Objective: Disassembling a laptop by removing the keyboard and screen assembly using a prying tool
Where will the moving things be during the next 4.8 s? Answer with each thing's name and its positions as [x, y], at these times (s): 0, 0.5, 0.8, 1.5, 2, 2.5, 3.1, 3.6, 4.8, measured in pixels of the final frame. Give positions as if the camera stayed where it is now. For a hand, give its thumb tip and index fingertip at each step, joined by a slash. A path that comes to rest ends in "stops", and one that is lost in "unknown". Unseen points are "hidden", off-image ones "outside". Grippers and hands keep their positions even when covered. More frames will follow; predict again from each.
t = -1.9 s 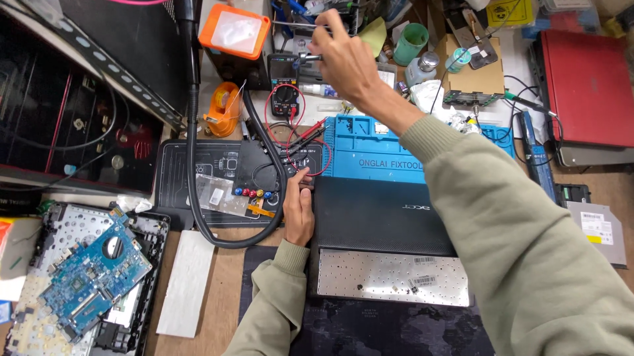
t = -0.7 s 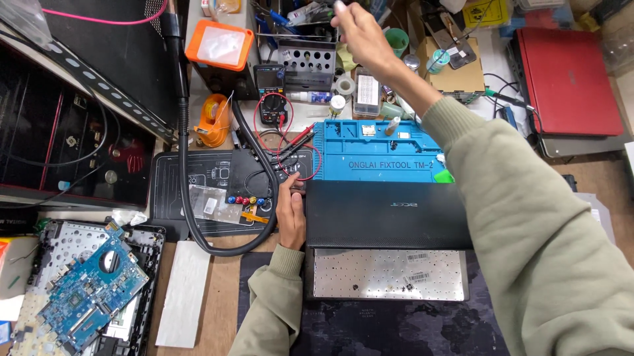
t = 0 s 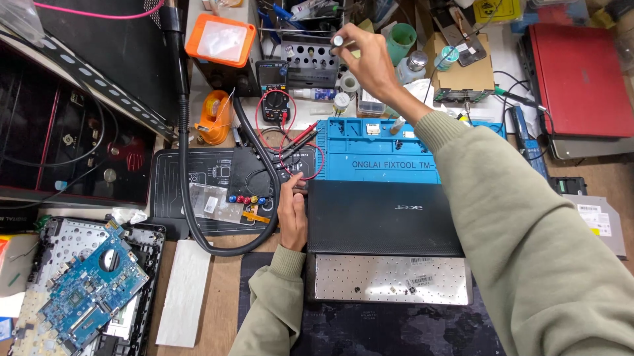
black Acer laptop: [386, 230] [386, 231] [387, 232] [398, 231] [385, 228] [397, 225] [394, 215] [392, 208] [392, 208]
small precision screwdriver: [337, 44] [335, 55] [335, 59] [335, 59] hidden hidden hidden hidden hidden
left hand: [295, 194]/[302, 175] [296, 194]/[303, 175] [296, 195]/[303, 176] [299, 192]/[304, 177] [309, 206]/[303, 182] [316, 207]/[303, 178] [326, 215]/[314, 188] [410, 312]/[405, 262] [400, 316]/[389, 257]
right hand: [335, 46]/[333, 44] [340, 61]/[330, 43] [336, 70]/[331, 46] [373, 80]/[369, 75] [436, 280]/[438, 245] [432, 227]/[434, 217] [436, 160]/[437, 138] [412, 234]/[405, 223] [397, 249]/[392, 252]

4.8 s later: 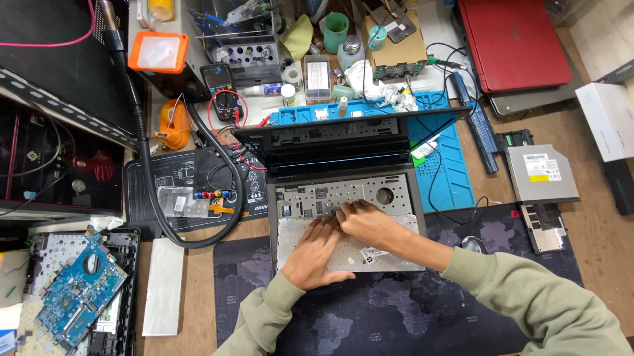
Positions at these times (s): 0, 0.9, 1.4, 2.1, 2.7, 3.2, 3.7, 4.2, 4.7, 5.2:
silver-backed laptop keyboard: [349, 243] [348, 245] [348, 245] [355, 243] [427, 252] [463, 224] [455, 241] [459, 256] [470, 263] [478, 254]
silver optical drive with yellow label: [541, 173] [541, 173] [541, 173] [541, 173] [541, 173] [541, 173] [545, 167] [573, 153] [577, 149] [577, 149]
white screwdriver set box: [607, 121] [607, 121] [607, 121] [607, 121] [607, 121] [607, 121] [607, 121] [607, 121] [612, 121] outside
left hand: [357, 277]/[346, 227] [356, 278]/[341, 226] [355, 278]/[344, 236] [354, 265]/[362, 244] [380, 217]/[385, 203] [393, 203]/[385, 206] [390, 206]/[392, 211] [391, 212]/[395, 215] [403, 212]/[387, 221] [408, 205]/[395, 215]
right hand: [353, 219]/[351, 223] [351, 221]/[345, 214] [347, 215]/[345, 211] [361, 282]/[357, 223] [433, 301]/[431, 235] [491, 244]/[491, 209] [517, 189]/[567, 166] [548, 170]/[573, 155] [604, 154]/outside outside

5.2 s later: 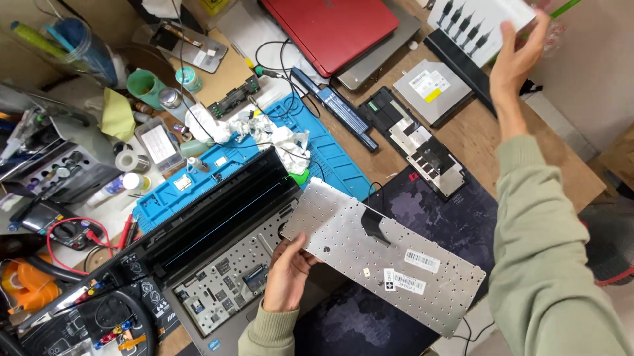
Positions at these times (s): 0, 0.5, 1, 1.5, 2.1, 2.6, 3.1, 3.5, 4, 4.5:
silver-backed laptop keyboard: [384, 255] [387, 255] [386, 251] [384, 216] [425, 133] [417, 134] [414, 140] stops
left hand: [303, 238]/[295, 257] [307, 237]/[301, 253] [311, 235]/[298, 255] [326, 217]/[334, 210] [320, 227]/[333, 205] [319, 234]/[334, 211] [276, 244]/[288, 222] [223, 265]/[230, 243] [203, 297]/[196, 283] [183, 316]/[167, 299]
right hand: [510, 22]/[525, 14] [520, 9]/outside [525, 32]/[573, 12] [381, 265]/[381, 200] [400, 162]/[419, 123] [388, 157]/[405, 120] [361, 170]/[368, 130] [317, 210]/[316, 172] [266, 273]/[249, 254] [261, 278]/[248, 258]

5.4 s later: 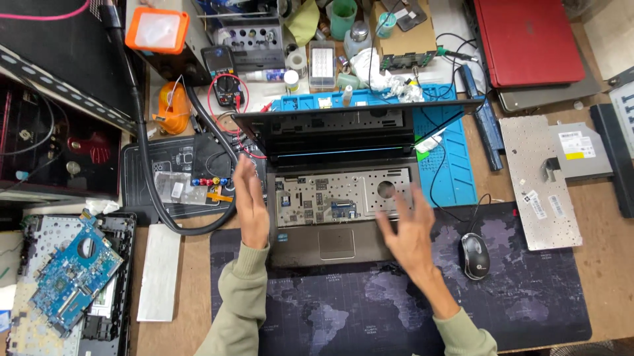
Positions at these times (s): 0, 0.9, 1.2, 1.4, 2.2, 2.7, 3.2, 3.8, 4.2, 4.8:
black Acer laptop: [342, 170] [343, 165] [342, 170] [340, 196] [355, 210] [353, 213] [353, 211] [351, 208] [354, 206] [349, 213]
left hand: [253, 179]/[243, 154] [248, 118]/[255, 96] [245, 111]/[248, 131] [251, 128]/[245, 150] [277, 163]/[279, 169] [276, 170]/[267, 159] [273, 179]/[273, 166] [266, 182]/[271, 168] [263, 164]/[272, 158] [265, 165]/[274, 159]
right hand: [374, 213]/[390, 189] [402, 253]/[398, 238] [421, 246]/[422, 228] [455, 252]/[454, 234] [451, 230]/[462, 219] [451, 226]/[459, 219] [448, 217]/[457, 212] [453, 228]/[456, 205] [372, 189]/[359, 168] [260, 82]/[243, 59]

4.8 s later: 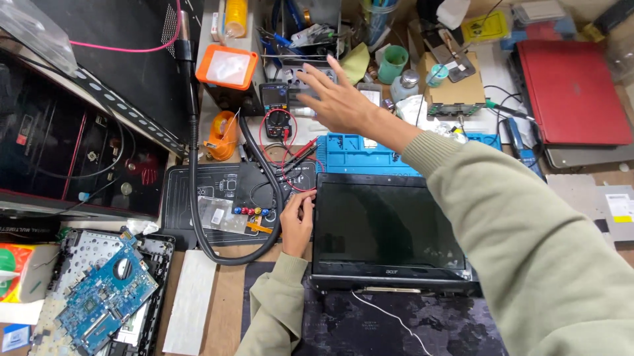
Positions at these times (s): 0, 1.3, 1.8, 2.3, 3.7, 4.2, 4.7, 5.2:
black Acer laptop: [386, 255] [395, 254] [407, 261] [385, 250] [414, 249] [411, 248] [405, 249] [403, 247]
long black prying tool: hidden [570, 180] outside outside [631, 278] outside outside outside
left hand: [308, 199]/[317, 194] [298, 243]/[319, 241] [286, 258]/[293, 276] [264, 249]/[261, 243] [499, 271]/[518, 254] [496, 269]/[513, 255] [488, 266]/[510, 255] [490, 269]/[510, 256]
right hand: [312, 118]/[299, 96] [521, 171]/[526, 159] [625, 280]/[600, 276] [609, 277]/[583, 269] [589, 270]/[586, 267] [591, 275]/[589, 273] stops

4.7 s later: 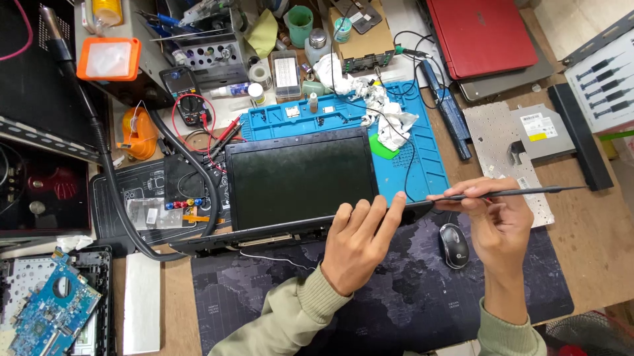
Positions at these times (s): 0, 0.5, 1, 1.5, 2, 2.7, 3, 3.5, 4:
long black prying tool: [505, 193] [508, 193] [508, 192] [507, 192] [506, 196] [492, 207] [478, 162] [478, 191] [467, 180]
left hand: [386, 209]/[400, 194] [387, 211]/[400, 194] [386, 209]/[399, 195] [387, 208]/[399, 193] [387, 206]/[398, 191] [386, 207]/[400, 192] [388, 209]/[399, 195] [393, 203]/[398, 189] [386, 229]/[374, 202]
right hand: [467, 197]/[466, 195] [468, 199]/[469, 196] [468, 195]/[468, 194] [466, 196]/[467, 193] [462, 195]/[463, 194] [460, 196]/[464, 198] [452, 182]/[450, 182] [440, 192]/[441, 192] [427, 197]/[422, 190]

